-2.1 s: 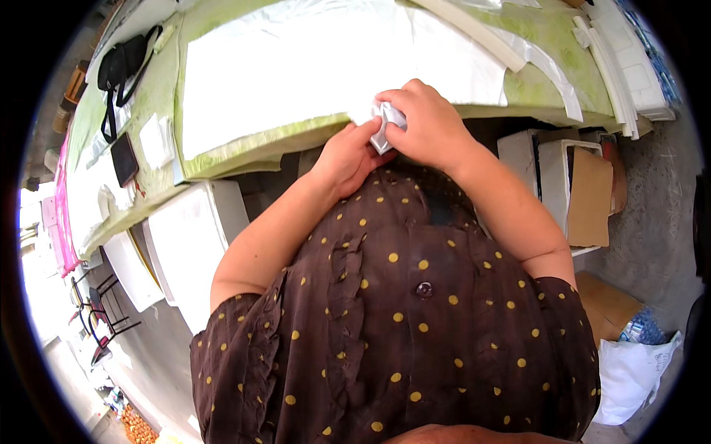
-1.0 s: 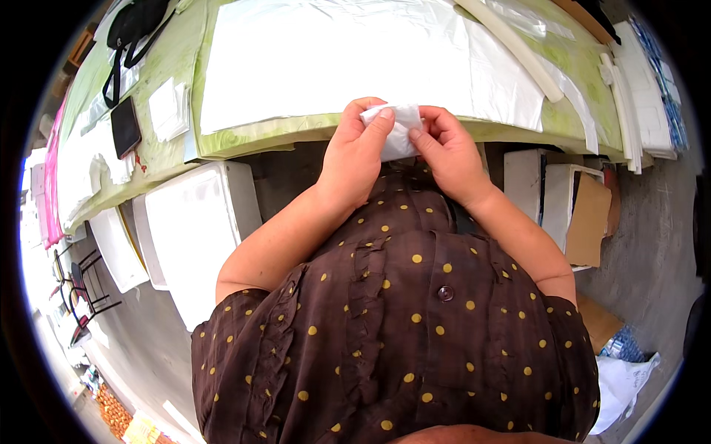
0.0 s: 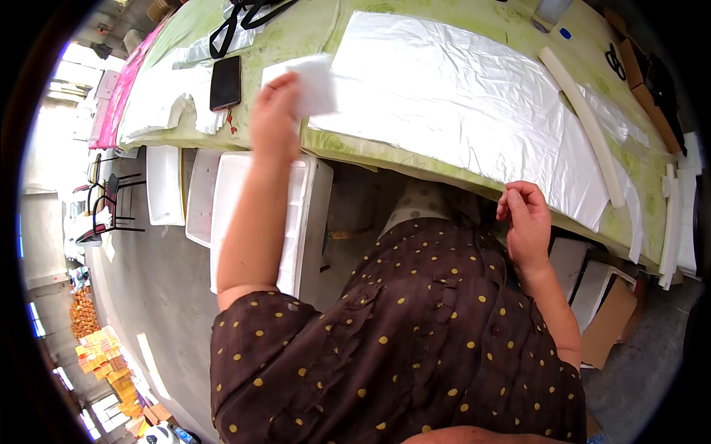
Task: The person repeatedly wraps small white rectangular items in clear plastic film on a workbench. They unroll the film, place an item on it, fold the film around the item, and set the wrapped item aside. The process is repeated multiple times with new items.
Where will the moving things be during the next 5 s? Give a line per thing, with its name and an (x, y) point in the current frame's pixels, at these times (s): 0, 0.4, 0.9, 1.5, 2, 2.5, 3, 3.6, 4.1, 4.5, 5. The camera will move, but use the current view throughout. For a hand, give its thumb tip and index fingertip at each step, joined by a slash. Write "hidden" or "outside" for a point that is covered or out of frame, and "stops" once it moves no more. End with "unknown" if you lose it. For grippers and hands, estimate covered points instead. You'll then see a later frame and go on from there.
folded white plastic packet: (311, 85) (275, 87) (279, 97) (289, 88) stops
white foam tube: (590, 122) (590, 122) (590, 122) (588, 124) (561, 157) (558, 145) stops
stack of white plastic aprons: (467, 102) (467, 102) (467, 102) (467, 102) (467, 102) (467, 102) (467, 102) (480, 115) (481, 103) (501, 108) (501, 108)
left hand: (294, 88)/(294, 76) (268, 71)/(253, 64) (304, 83)/(286, 70) (346, 87)/(337, 51) (542, 180)/(558, 139) (488, 124)/(500, 89) (332, 54)/(303, 36) (347, 51)/(327, 49) (340, 44)/(317, 27) (435, 87)/(438, 56) unknown
right hand: (510, 192)/(505, 188) (504, 200)/(499, 196) (498, 206)/(495, 200) (604, 186)/(614, 166) (551, 223)/(568, 194) (576, 223)/(587, 207) (611, 198)/(613, 190) (602, 187)/(598, 195) (593, 168)/(595, 169) (620, 184)/(630, 187) (605, 173)/(615, 159)

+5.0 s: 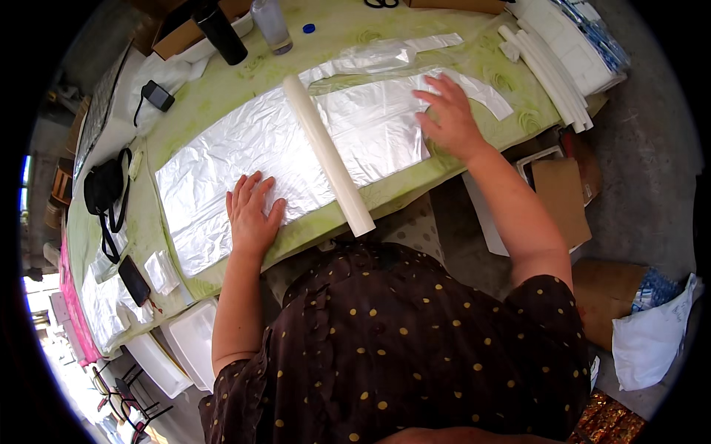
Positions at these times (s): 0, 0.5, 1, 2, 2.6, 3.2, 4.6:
right hand: (426, 110)/(424, 89) (461, 94)/(468, 78) (459, 102)/(472, 89) (503, 127)/(526, 114) (403, 182)/(400, 150) (405, 190)/(407, 167) (420, 117)/(420, 96)

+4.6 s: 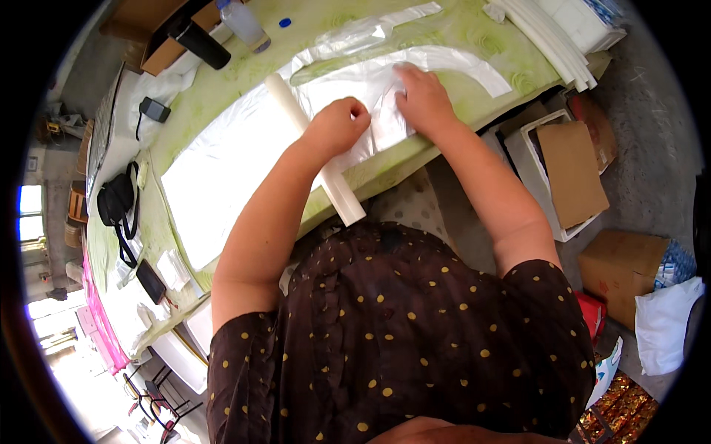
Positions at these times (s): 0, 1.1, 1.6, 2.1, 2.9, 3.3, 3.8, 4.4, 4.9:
white foam tube: (314, 149) (314, 149) (316, 149) (306, 155) (282, 173) (283, 171) (285, 168) (268, 179) (227, 209)
thin white plastic apron: (372, 105) (279, 149) (322, 125) (300, 131) (297, 133) (305, 132) (283, 138) (249, 167) (214, 192)
left hand: (367, 118)/(360, 117) (212, 175)/(203, 164) (298, 162)/(279, 131) (297, 152)/(299, 128) (286, 177)/(286, 164) unknown
right hand: (403, 92)/(399, 70) (408, 74)/(404, 53) (387, 102)/(378, 85) (318, 181)/(306, 166) (323, 52)/(341, 25) (452, 24)/(473, 9) (311, 106)/(305, 77) (294, 216)/(278, 206) (322, 222)/(311, 219)

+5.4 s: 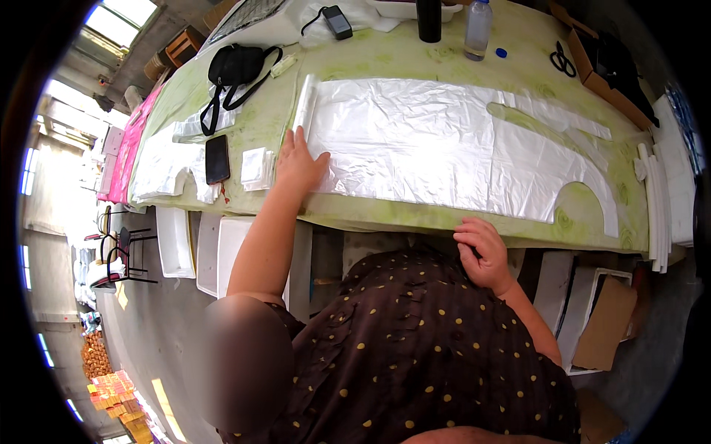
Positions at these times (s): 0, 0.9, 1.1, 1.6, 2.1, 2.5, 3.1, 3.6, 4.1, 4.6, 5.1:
white foam tube: (300, 131) (407, 158) (430, 160) (470, 189) (477, 200) (504, 266) (512, 213) (501, 135) (494, 163) (508, 252) (554, 175)
thin white plastic apron: (302, 120) (405, 136) (427, 140) (459, 163) (465, 174) (465, 175) (476, 226) (460, 218) (462, 210) (464, 197) (463, 212)
left hand: (323, 156)/(294, 127) (410, 142)/(394, 120) (449, 164)/(439, 135) (427, 103)/(423, 94) (433, 106)/(432, 110) (437, 107)/(432, 109) (454, 239)/(482, 207) (441, 231)/(473, 220) (420, 131)/(430, 111) (452, 152)/(461, 137) (437, 227)/(465, 209)
right hand: (461, 244)/(459, 238) (405, 245)/(420, 183) (430, 243)/(439, 187) (484, 276)/(486, 226) (493, 292)/(502, 240) (521, 371)/(525, 347) (545, 280)/(557, 257) (543, 180)/(549, 157) (546, 197)/(549, 172) (566, 260)/(566, 233) (540, 221)/(546, 192)

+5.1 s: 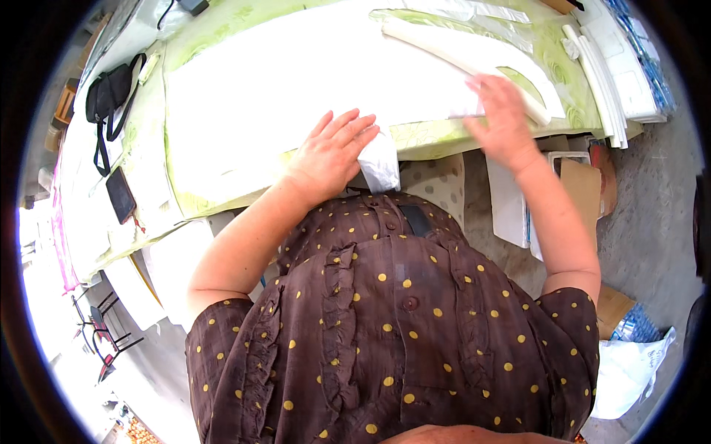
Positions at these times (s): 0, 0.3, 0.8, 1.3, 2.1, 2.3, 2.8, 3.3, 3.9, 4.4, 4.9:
thin white plastic apron: (375, 133) (371, 153) (359, 96) (359, 103) (365, 137) (370, 139) (368, 115) (376, 111) (371, 116) (364, 186) (340, 173)
left hand: (353, 160)/(377, 130) (353, 162)/(370, 134) (346, 126)/(332, 82) (343, 123)/(346, 97) (353, 161)/(368, 120) (343, 159)/(370, 137) (349, 134)/(338, 91) (374, 152)/(378, 110) (351, 188)/(353, 166) (350, 170)/(359, 166) (334, 155)/(322, 132)
right hand: (471, 118)/(467, 84) (388, 148)/(381, 126) (371, 107)/(382, 93) (366, 111)/(380, 92) (379, 158)/(380, 141) (402, 171)/(396, 147) (384, 131)/(393, 131) (385, 120)/(391, 111) (376, 120)/(381, 101) (370, 163)/(371, 144) (354, 160)/(354, 147)

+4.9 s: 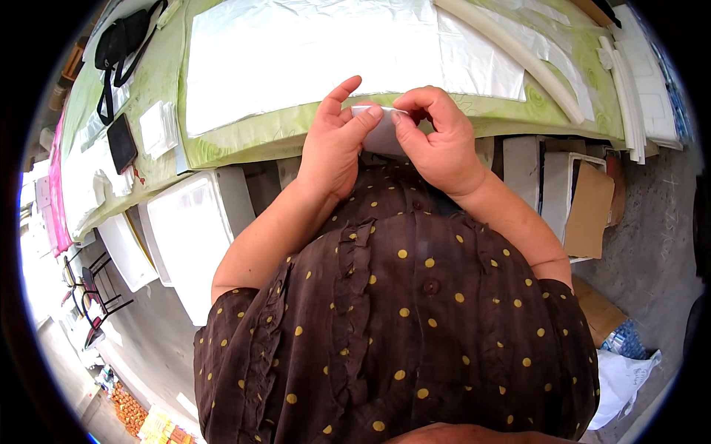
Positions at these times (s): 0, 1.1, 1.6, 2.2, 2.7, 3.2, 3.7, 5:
white foam tube: (518, 51) (518, 51) (508, 48) (434, 64) (416, 56) (403, 53) stops
thin white plastic apron: (381, 129) (162, 131) (158, 127) stops
thin white plastic apron: hidden hidden (366, 32) (366, 32) (366, 32) (474, 74) (484, 55) (427, 42)
left hand: (374, 111)/(359, 87) (145, 135)/(148, 126) (265, 95)/(267, 83) (453, 52)/(447, 27) (450, 48)/(454, 22) (485, 78)/(476, 71) (487, 65)/(477, 60) (354, 27)/(359, 3)
right hand: (397, 118)/(400, 104) (403, 115)/(400, 105) (525, 78)/(524, 51) (439, 78)/(448, 50) (486, 104)/(496, 83) (510, 111)/(513, 101) (523, 51)/(533, 34) (528, 49)/(530, 39)

